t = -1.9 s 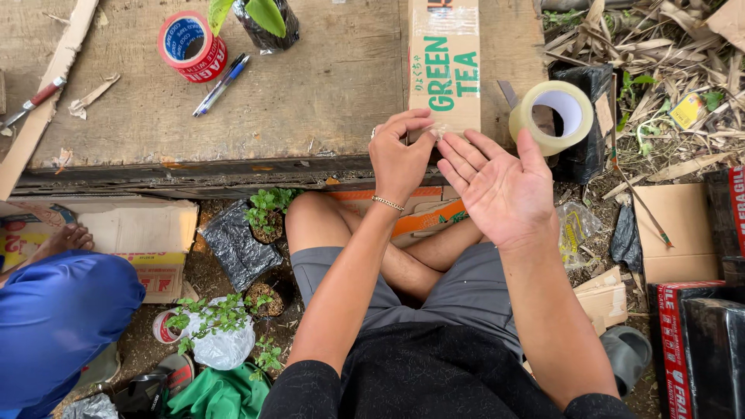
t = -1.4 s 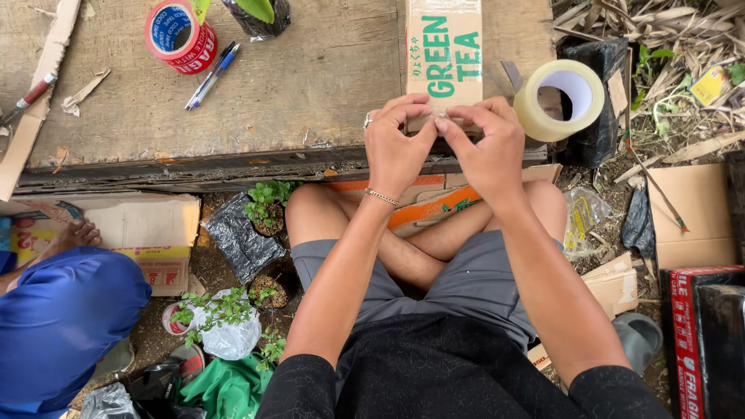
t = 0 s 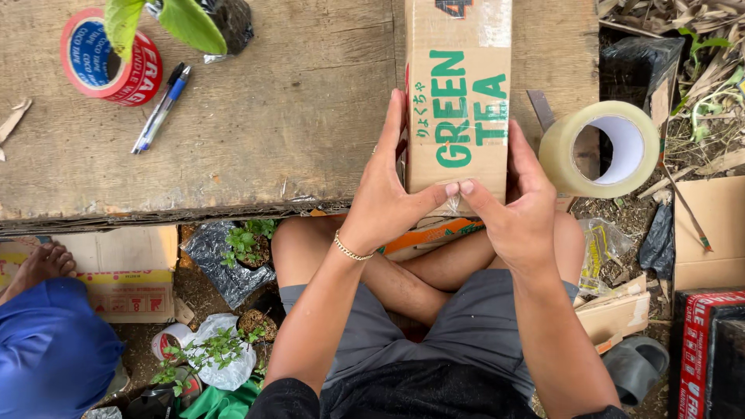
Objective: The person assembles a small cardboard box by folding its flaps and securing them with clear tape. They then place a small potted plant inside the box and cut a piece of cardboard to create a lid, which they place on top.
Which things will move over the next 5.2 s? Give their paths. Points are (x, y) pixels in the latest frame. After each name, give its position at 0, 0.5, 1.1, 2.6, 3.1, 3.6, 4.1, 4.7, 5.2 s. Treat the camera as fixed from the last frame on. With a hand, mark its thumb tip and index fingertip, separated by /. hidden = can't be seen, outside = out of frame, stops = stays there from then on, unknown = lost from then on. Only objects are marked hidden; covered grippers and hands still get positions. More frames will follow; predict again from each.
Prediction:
long green tea cardboard box: (458, 81) (447, 74) (433, 79) (405, 63) (460, 99) (530, 99) (502, 94) (445, 137) (291, 268)
left hand: (453, 189)/(394, 89) (448, 155)/(399, 98) (449, 189)/(378, 97) (335, 167)/(363, 146) (390, 185)/(399, 136) (389, 147)/(430, 131) (480, 208)/(456, 142) (494, 285)/(403, 190) (470, 340)/(369, 285)
right hand: (464, 178)/(507, 117) (461, 157)/(490, 116) (557, 122)/(480, 114) (448, 192)/(439, 163) (479, 199)/(438, 188) (572, 208)/(468, 183) (540, 216)/(468, 197) (582, 313)/(586, 212) (507, 345)/(512, 253)

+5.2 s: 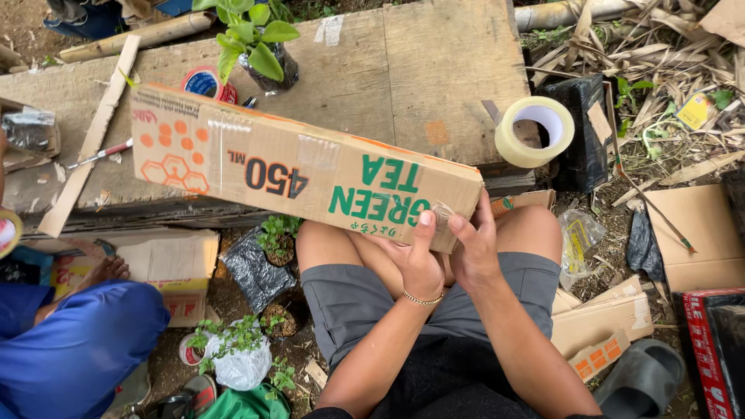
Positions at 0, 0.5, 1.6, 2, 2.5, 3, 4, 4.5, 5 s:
long green tea cardboard box: (305, 166) (339, 159) (343, 141) (344, 144) (346, 141) (339, 141) stops
roll of clear tape: (534, 132) (534, 132) (534, 132) (534, 132) (539, 132) (506, 174) (445, 190) (448, 227) (451, 211)
left hand: (430, 219)/(361, 202) (429, 248)/(405, 218) (381, 173)/(379, 93) (387, 174)/(382, 93) (459, 153)/(461, 96) (483, 169)/(488, 140) (439, 145)/(438, 141) (431, 128)/(428, 124) (458, 86)/(438, 88)
right hand: (456, 218)/(464, 176) (461, 123)/(447, 120) (437, 116)/(477, 83) (484, 132)/(516, 95) (515, 161)/(523, 140) (494, 208)/(509, 188) (436, 231)/(445, 206) (450, 207)/(444, 215) (437, 228)/(478, 197)

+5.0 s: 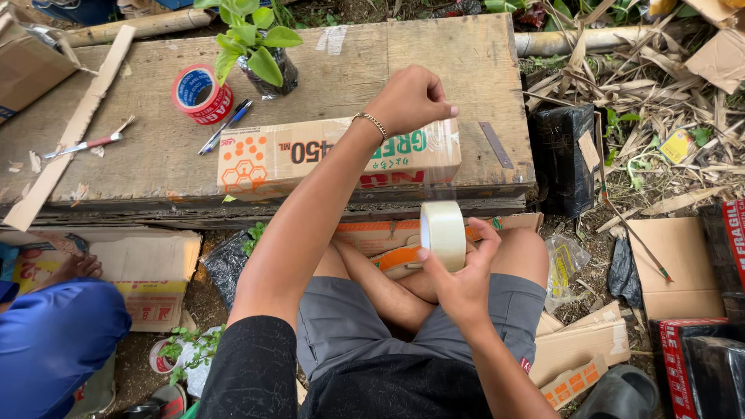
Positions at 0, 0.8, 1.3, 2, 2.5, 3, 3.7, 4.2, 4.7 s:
roll of clear tape: (442, 235) (448, 207) (445, 206) (443, 207) (443, 209) (443, 216) stops
left hand: (456, 115)/(436, 115) (448, 107)/(432, 109) (448, 103)/(433, 105) (445, 107)/(431, 110) (445, 114)/(432, 115) (439, 124)/(430, 110) (425, 91)/(430, 85) (486, 145)/(446, 121) (471, 76)/(447, 118)
right hand: (427, 252)/(469, 224) (432, 226)/(466, 193) (429, 225)/(463, 193) (429, 228)/(462, 198) (429, 231)/(462, 205) (428, 237)/(463, 210) stops

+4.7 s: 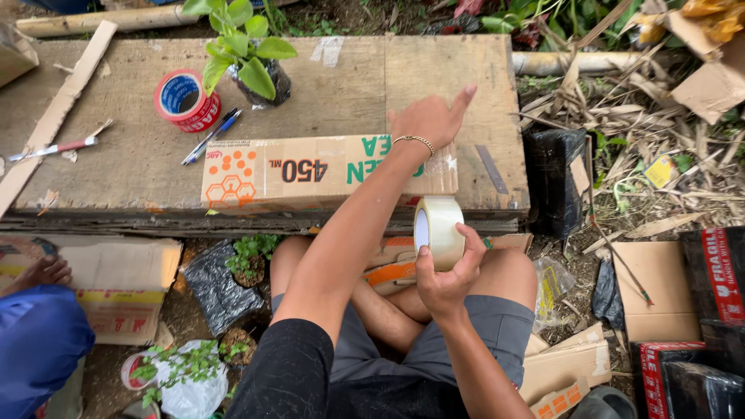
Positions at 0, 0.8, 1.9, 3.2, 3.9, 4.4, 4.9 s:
long green tea cardboard box: (329, 170) (330, 177) (332, 167) (330, 158) (333, 159) (330, 148) (340, 145)
roll of clear tape: (439, 233) (443, 239) (454, 146) (436, 245) (427, 243) (416, 245) (420, 241)
left hand: (470, 92)/(444, 130) (349, 214)/(369, 128) (416, 208)/(410, 124) (412, 197)/(410, 119) (416, 202)/(416, 122) (400, 187)/(462, 127) (414, 190)/(449, 132)
right hand: (426, 249)/(461, 227) (427, 249)/(458, 223) (464, 146)/(450, 143) (448, 244)/(433, 243) (437, 236)/(425, 236) (428, 237)/(415, 239) (432, 238)/(419, 238)

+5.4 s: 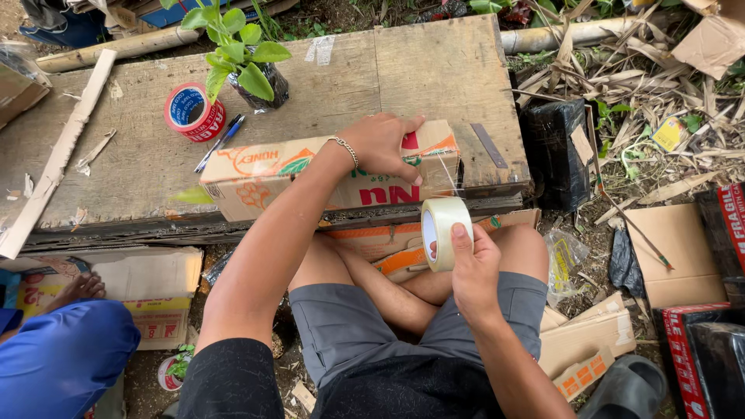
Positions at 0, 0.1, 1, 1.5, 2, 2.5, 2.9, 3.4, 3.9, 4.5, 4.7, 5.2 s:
long green tea cardboard box: (331, 170) (335, 174) (334, 163) (337, 158) (338, 158) (338, 158) (338, 160) (335, 157) (336, 163) (340, 174) (336, 168) (343, 156)
roll of clear tape: (447, 233) (452, 230) (453, 173) (452, 217) (444, 225) (439, 228) (438, 231) (435, 228) (438, 230) (460, 219) (455, 205) (459, 180)
left hand: (419, 186)/(421, 114) (415, 180)/(419, 123) (410, 202)/(403, 114) (414, 195)/(404, 111) (413, 195)/(404, 112) (413, 198)/(404, 112) (410, 188)/(439, 103) (416, 190)/(461, 152) (396, 200)/(418, 115) (391, 179)/(411, 126) (389, 167)/(413, 126) (401, 182)/(416, 115)
right hand: (461, 227)/(445, 227) (464, 220)/(449, 219) (465, 177)/(454, 167) (462, 204)/(451, 205) (452, 218)/(442, 220) (445, 218)/(436, 219) (444, 220)/(435, 221) (445, 219)/(436, 218) (445, 217)/(436, 220) (461, 222)/(460, 201) (453, 208)/(454, 188) (463, 167)/(460, 154)

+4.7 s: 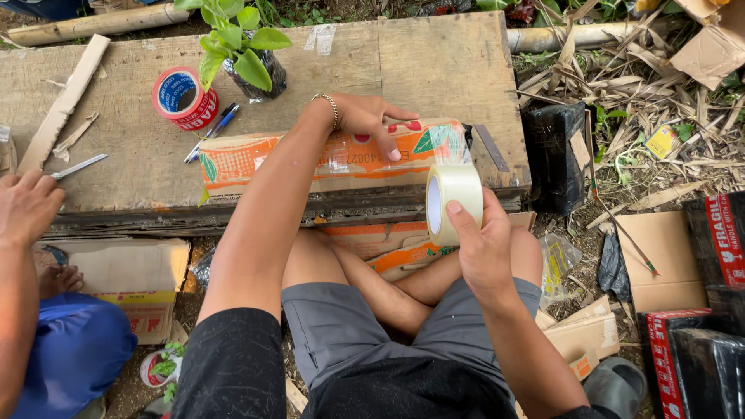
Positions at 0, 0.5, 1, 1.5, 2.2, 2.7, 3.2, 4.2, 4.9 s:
long green tea cardboard box: (334, 159) (341, 148) (338, 158) (335, 151) (338, 155) (341, 153) (340, 145) (329, 171) (331, 146)
roll of clear tape: (454, 204) (461, 179) (460, 160) (461, 170) (447, 224) (446, 222) (439, 220) (453, 197) (453, 157)
left hand: (388, 162)/(413, 121) (399, 177)/(418, 110) (404, 179)/(415, 100) (408, 179)/(413, 103) (410, 185)/(414, 109) (433, 181)/(466, 110) (431, 174)/(484, 132) (423, 160)/(425, 143) (410, 176)/(407, 98)
right hand: (453, 206)/(453, 187) (466, 165)/(462, 152) (463, 135)/(453, 129) (464, 156)/(449, 153) (454, 211)/(444, 209) (449, 210)/(442, 210) (447, 211)/(438, 208) (457, 204)/(456, 177) (463, 150)/(453, 144)

